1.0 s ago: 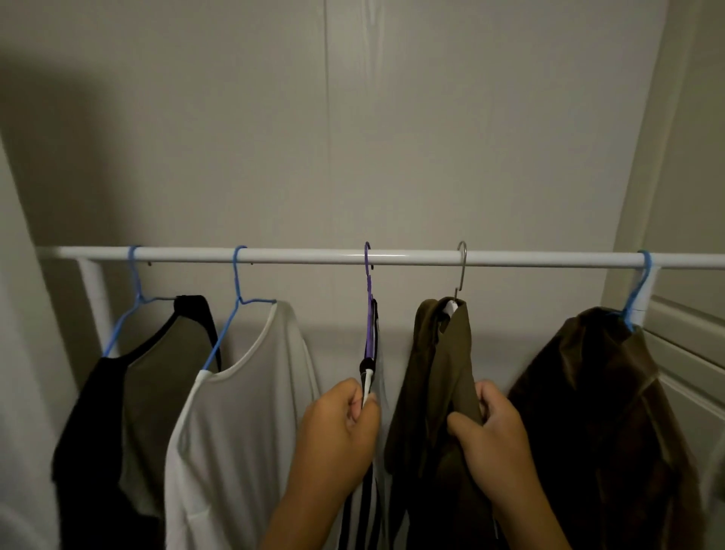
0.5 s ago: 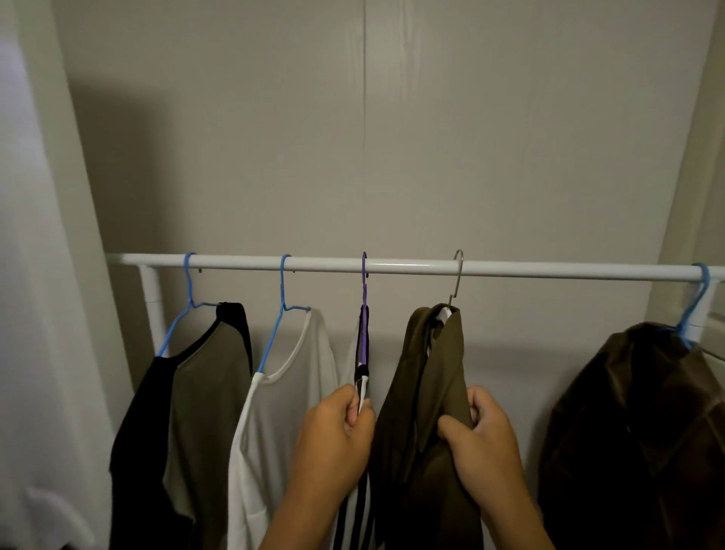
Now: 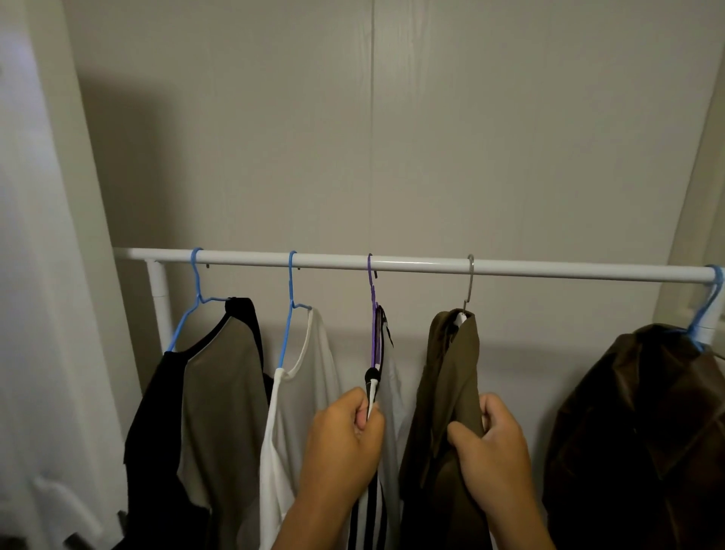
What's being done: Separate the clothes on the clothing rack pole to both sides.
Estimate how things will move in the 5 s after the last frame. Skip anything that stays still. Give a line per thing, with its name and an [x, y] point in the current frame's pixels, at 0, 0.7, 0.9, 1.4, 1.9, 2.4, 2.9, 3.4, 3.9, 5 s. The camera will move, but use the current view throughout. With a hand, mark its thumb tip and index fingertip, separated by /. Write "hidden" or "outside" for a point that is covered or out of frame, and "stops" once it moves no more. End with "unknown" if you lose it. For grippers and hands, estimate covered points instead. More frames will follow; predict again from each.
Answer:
olive garment on metal hanger: [444, 417] [459, 413] [453, 411] [445, 406] [452, 405] [483, 408] [501, 418] [486, 411] [483, 413] [496, 417]
dark brown jacket on blue hanger: [643, 442] [643, 442] [643, 442] [643, 442] [643, 442] [643, 442] [684, 462] [644, 442] [582, 442] [595, 451]
left hand: [376, 406]/[358, 433] [377, 410]/[363, 434] [378, 406]/[372, 429] [386, 407]/[387, 423] [382, 409]/[366, 427] [496, 426]/[478, 396] [518, 450]/[477, 364] [515, 445]/[472, 369] [512, 451]/[471, 370] [530, 459]/[538, 403]
right hand: [451, 432]/[467, 430] [458, 432]/[476, 431] [458, 429]/[474, 429] [454, 427]/[467, 426] [453, 419]/[468, 425] [580, 387]/[595, 390] [706, 428]/outside [645, 415]/[672, 433] [613, 416]/[622, 431] [597, 440]/[615, 445]

